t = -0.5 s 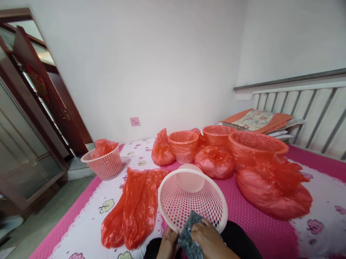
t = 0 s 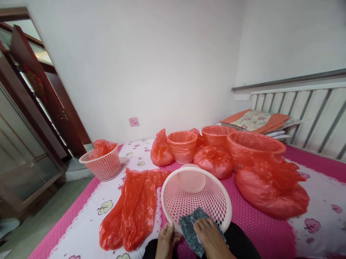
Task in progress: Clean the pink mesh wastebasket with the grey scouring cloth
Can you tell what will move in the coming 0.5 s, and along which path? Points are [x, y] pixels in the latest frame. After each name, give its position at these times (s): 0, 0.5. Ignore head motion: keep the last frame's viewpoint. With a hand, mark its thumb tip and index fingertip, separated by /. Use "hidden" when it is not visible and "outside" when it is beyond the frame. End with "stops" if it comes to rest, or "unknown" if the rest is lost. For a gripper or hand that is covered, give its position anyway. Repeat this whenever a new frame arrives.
grey scouring cloth: [196, 229] [184, 227]
right hand: [201, 232]/[193, 230] [191, 233]/[185, 233]

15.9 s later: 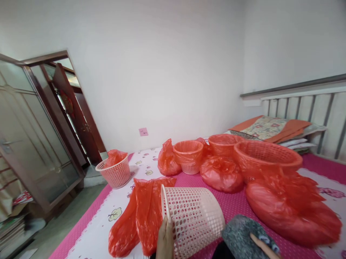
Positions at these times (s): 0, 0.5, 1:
grey scouring cloth: hidden [230, 208] [212, 198]

